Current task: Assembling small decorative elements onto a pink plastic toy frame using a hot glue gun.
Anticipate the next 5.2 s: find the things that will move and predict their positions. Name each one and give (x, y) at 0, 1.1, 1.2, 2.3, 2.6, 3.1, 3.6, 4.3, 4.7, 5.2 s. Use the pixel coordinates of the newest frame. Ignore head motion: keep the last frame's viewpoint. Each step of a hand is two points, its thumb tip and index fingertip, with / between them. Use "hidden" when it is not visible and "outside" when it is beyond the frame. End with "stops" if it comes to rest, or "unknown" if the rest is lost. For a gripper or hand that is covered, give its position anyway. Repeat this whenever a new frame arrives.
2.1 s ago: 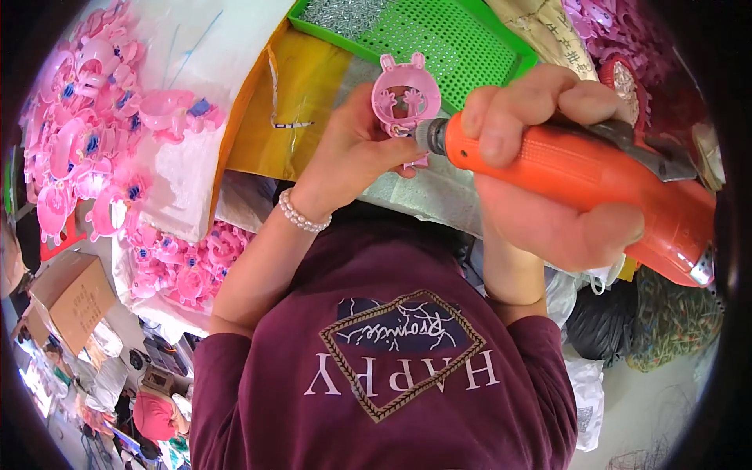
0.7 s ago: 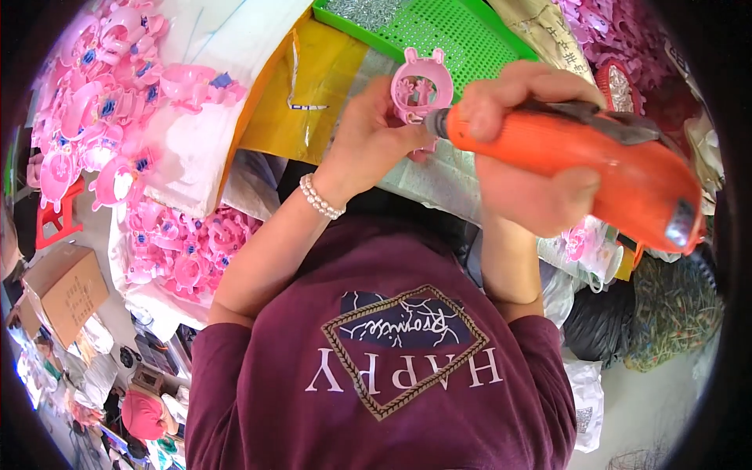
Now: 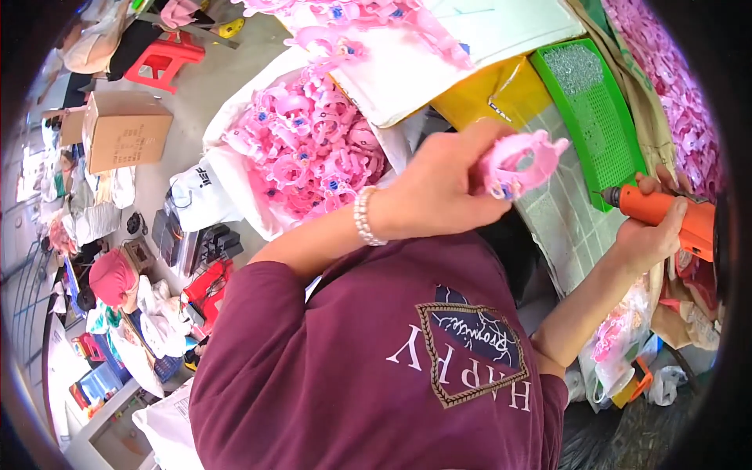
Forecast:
pink plastic toy frame: (519, 166) (355, 49) (355, 49) (340, 201) (340, 201) (340, 201) (340, 201) hidden hidden hidden
pink plastic toy frame: (328, 47) (328, 47) (328, 47) (328, 47) (328, 47) (330, 49) (373, 55) (545, 125) (607, 176) (609, 175)
left hand: (502, 201)/(512, 140) (381, 85)/(336, 17) (381, 84)/(335, 15) (276, 90)/(252, 77) (305, 52)/(286, 62) (298, 46)/(306, 56) (331, 43)/(345, 53) (522, 82)/(534, 90) (599, 143)/(596, 137) (594, 138)/(594, 132)
right hand: (680, 195)/(678, 176) (656, 192)/(657, 177) (656, 192)/(657, 177) (661, 189)/(662, 169) (658, 192)/(659, 171) (660, 192)/(660, 174) (659, 194)/(668, 178) (642, 179)/(650, 167) (628, 177)/(646, 173) (627, 175)/(642, 170)

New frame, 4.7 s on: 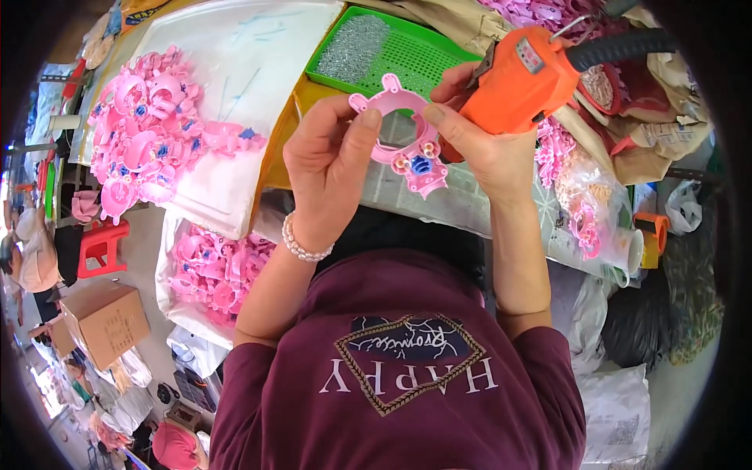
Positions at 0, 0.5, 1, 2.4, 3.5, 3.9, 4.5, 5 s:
orange electric screwdriver: (515, 88) (512, 81) (507, 86) (512, 40) (520, 44) (520, 92) (495, 88) (518, 108)
pink plastic toy frame: (402, 133) (409, 127) (405, 123) (386, 117) stops
left hand: (373, 113)/(371, 109) (357, 119)/(376, 100) (419, 154)/(410, 103) (395, 129)/(394, 100) (405, 146)/(398, 107) (400, 141)/(396, 108) (396, 140)/(396, 108) (401, 138)/(402, 112)
right hand: (427, 110)/(450, 80) (435, 103)/(449, 80) (429, 107)/(447, 85) (522, 40)/(498, 22) (518, 20)/(491, 15) (616, 136)/(499, 33) (559, 93)/(453, 42) (437, 112)/(426, 86)

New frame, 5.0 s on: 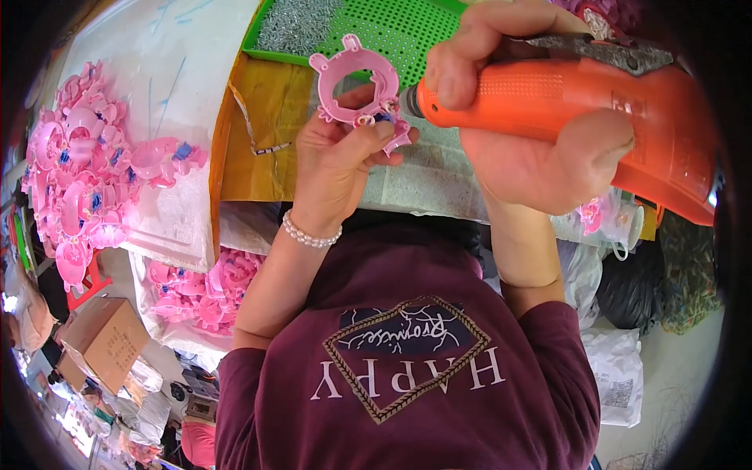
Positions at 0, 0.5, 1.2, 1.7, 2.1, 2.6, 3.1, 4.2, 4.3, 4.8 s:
orange electric screwdriver: (564, 112) (565, 104) (588, 66) (545, 26) (537, 25) (564, 37) (574, 137) (549, 169) (544, 177) (597, 171)
pink plastic toy frame: (361, 96) (359, 97) (355, 96) (363, 99) (368, 99) (375, 98) (379, 98) (379, 97) (378, 99) (372, 99)
right hand: (446, 107)/(421, 59) (593, 56)/(467, 16) (624, 41)/outside (556, 9)/outside outside (555, 1)/outside (680, 237)/(574, 35) (602, 228)/(449, 47) (574, 231)/(433, 57) (671, 282)/(615, 81)

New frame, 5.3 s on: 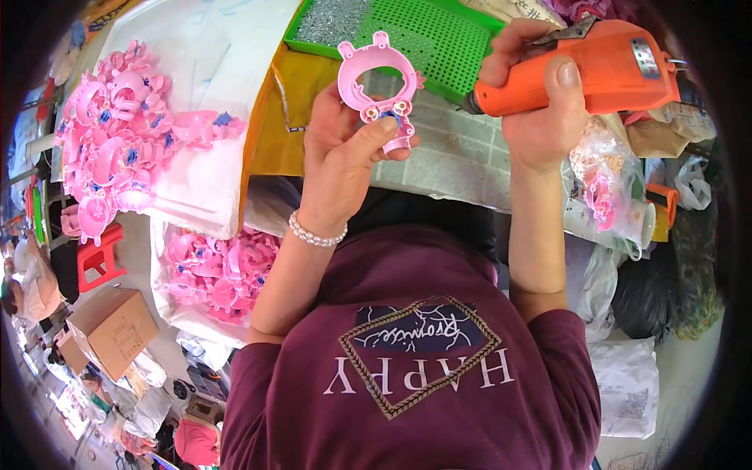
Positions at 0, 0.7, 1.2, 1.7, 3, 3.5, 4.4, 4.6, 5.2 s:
orange electric screwdriver: (576, 74) (574, 90) (565, 96) (568, 105) (566, 84) (564, 42) (564, 19) (565, 22) (549, 25)
pink plastic toy frame: (380, 92) (366, 114) (205, 276) hidden hidden hidden hidden hidden hidden
pink plastic toy frame: (207, 126) (207, 126) (207, 126) (207, 126) (314, 114) (369, 119) (372, 143) (373, 140) (366, 137)
left hand: (394, 118)/(372, 80) (371, 147)/(334, 80) (188, 317)/(178, 264) (217, 132)/(172, 124) (283, 129)/(304, 98) (335, 127)/(356, 104) (348, 143)/(387, 130) (354, 143)/(386, 129) (343, 140)/(376, 119)
right hand: (560, 65)/(525, 27) (542, 71)/(520, 46) (551, 79)/(527, 41) (555, 86)/(535, 47) (547, 67)/(531, 46) (539, 25)/(520, 6) (530, 3)/outside (560, 18)/outside (487, 106)/(548, 77)

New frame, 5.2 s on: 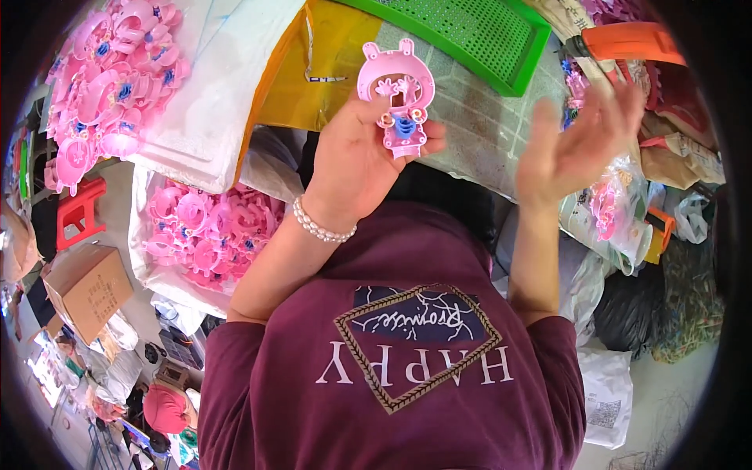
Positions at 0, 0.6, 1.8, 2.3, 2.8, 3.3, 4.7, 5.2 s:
pink plastic toy frame: (397, 99) (408, 95) (406, 97) (406, 100) (413, 105) (413, 103) (404, 98) (401, 96)
left hand: (374, 96)/(412, 81) (397, 99)/(406, 71) (395, 107)/(408, 80) (397, 109)/(408, 81) (399, 109)/(418, 85) (400, 108)/(419, 81) (391, 101)/(404, 78) (409, 123)/(411, 91)
right hand: (536, 95)/(599, 84) (427, 134)/(433, 122) (419, 144)/(435, 127) (421, 138)/(431, 135) (426, 144)/(435, 142) (430, 141)/(436, 137) (419, 134)/(423, 124) (412, 143)/(417, 130)

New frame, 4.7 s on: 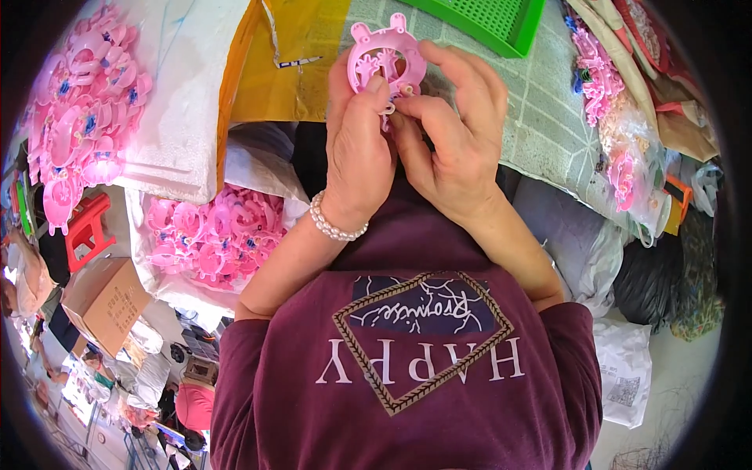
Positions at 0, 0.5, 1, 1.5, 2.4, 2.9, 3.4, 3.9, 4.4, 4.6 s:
pink plastic toy frame: (387, 73) (384, 70) (388, 75) (390, 80) (384, 85) (386, 89) (369, 81) (373, 81) (375, 84) (377, 85)
left hand: (372, 78)/(385, 50) (399, 98)/(396, 62) (394, 112)/(394, 72) (359, 78)/(396, 58) (352, 80)/(392, 66) (357, 84)/(396, 72) (352, 87)/(369, 55) (364, 97)/(368, 58) (361, 95)/(389, 73) (366, 94)/(391, 69)
right hand: (411, 110)/(413, 100) (405, 121)/(407, 107) (400, 122)/(400, 108) (396, 129)/(397, 115) (398, 130)/(425, 77) (398, 131)/(427, 79) (394, 138)/(421, 114) (399, 120)/(421, 106) (398, 125)/(418, 116) (393, 126)/(412, 117)

